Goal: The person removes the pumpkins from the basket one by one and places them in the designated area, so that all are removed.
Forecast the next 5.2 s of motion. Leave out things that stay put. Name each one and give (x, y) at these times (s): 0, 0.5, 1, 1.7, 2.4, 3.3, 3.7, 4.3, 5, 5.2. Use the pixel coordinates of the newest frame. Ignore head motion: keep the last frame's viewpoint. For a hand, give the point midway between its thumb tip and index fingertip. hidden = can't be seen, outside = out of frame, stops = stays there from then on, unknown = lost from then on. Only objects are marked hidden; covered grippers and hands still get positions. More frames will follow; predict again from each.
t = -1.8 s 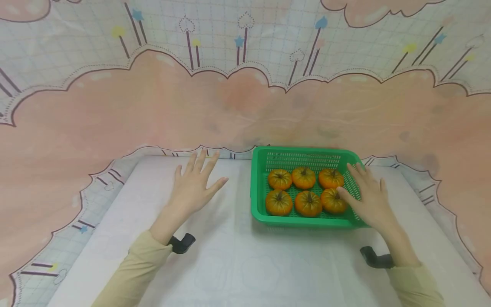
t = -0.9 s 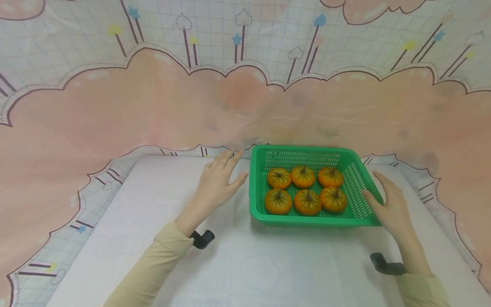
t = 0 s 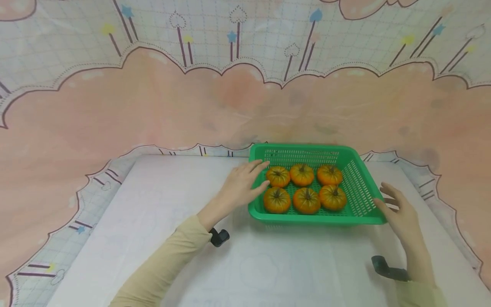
small orange pumpkin: (277, 200) (277, 200) (277, 200) (277, 200) (277, 200) (281, 199) (283, 196) (284, 190) (276, 178) (269, 174)
left hand: (264, 172) (271, 178) (276, 184) (279, 196) (279, 200) (279, 199) (281, 195) (281, 190) (273, 178) (268, 175)

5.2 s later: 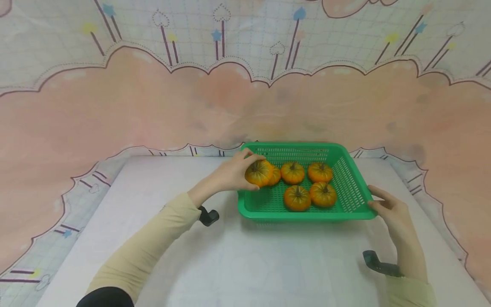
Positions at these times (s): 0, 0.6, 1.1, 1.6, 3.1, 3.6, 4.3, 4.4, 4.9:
small orange pumpkin: (259, 173) (241, 166) (232, 167) (227, 166) (219, 176) stops
left hand: (257, 174) (240, 166) (231, 167) (226, 166) (217, 175) (215, 176) (214, 173) (213, 172) (214, 166)

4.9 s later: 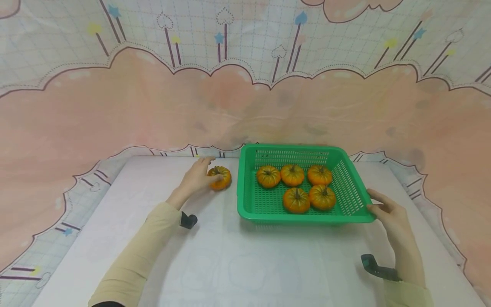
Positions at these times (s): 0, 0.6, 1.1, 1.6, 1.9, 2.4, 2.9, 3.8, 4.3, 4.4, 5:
left hand: (214, 166) (218, 159) (228, 154) (244, 146) (255, 145) (275, 149) (292, 164) (301, 179) (301, 193) (302, 194) (298, 201)

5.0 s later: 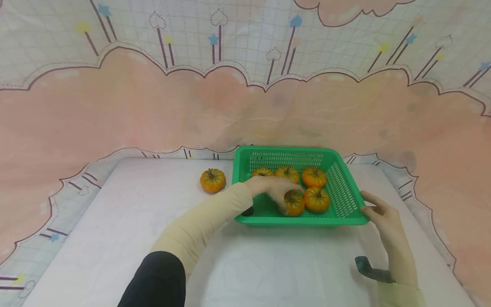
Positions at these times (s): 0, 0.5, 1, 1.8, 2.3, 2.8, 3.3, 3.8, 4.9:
small orange pumpkin: (293, 203) (293, 203) (294, 202) (294, 194) (290, 187) (276, 181) (249, 171) (222, 167) (183, 175)
left hand: (292, 204) (290, 205) (291, 203) (291, 195) (287, 188) (275, 181) (248, 170) (223, 168) (183, 173)

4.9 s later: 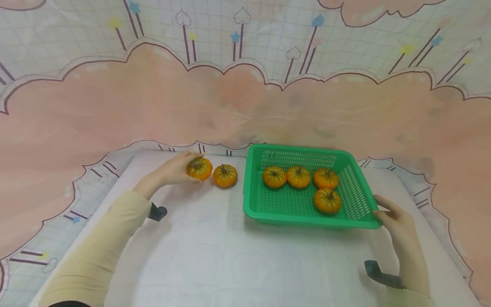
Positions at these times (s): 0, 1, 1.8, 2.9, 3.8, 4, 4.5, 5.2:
left hand: (197, 168) (197, 172) (198, 170) (211, 155) (250, 145) (262, 145) (285, 151) (314, 165)

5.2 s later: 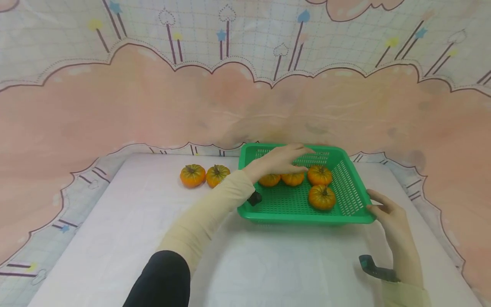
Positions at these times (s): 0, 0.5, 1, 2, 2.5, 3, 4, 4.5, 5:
small orange pumpkin: (321, 198) (321, 198) (321, 198) (324, 198) (324, 199) (324, 194) (311, 175) (292, 169) (269, 163)
left hand: (306, 162) (320, 177) (322, 186) (322, 197) (322, 197) (321, 193) (308, 177) (288, 170) (267, 164)

